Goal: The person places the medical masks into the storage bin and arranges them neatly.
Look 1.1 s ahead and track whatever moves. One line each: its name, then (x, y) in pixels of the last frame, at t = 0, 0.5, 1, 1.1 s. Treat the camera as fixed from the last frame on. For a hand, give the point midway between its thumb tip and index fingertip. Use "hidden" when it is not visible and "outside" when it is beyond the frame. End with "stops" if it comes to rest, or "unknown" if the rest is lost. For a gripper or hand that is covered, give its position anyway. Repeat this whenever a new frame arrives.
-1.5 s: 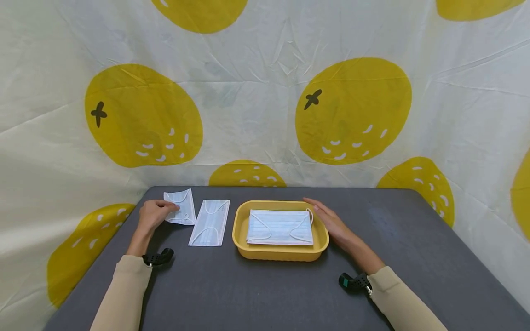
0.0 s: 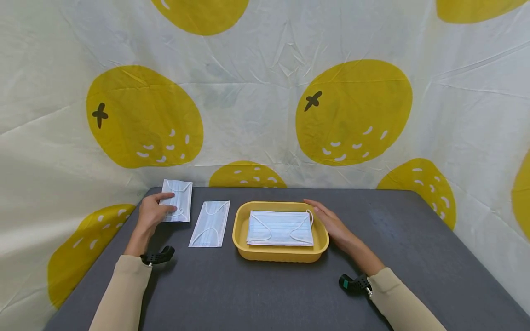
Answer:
light blue medical mask: (176, 200) (181, 194) (193, 188) (195, 187)
left hand: (177, 202) (183, 196) (193, 190) (195, 189)

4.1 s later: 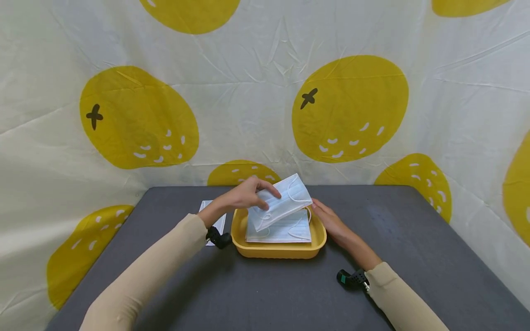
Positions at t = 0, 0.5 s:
light blue medical mask: (278, 202) (280, 213)

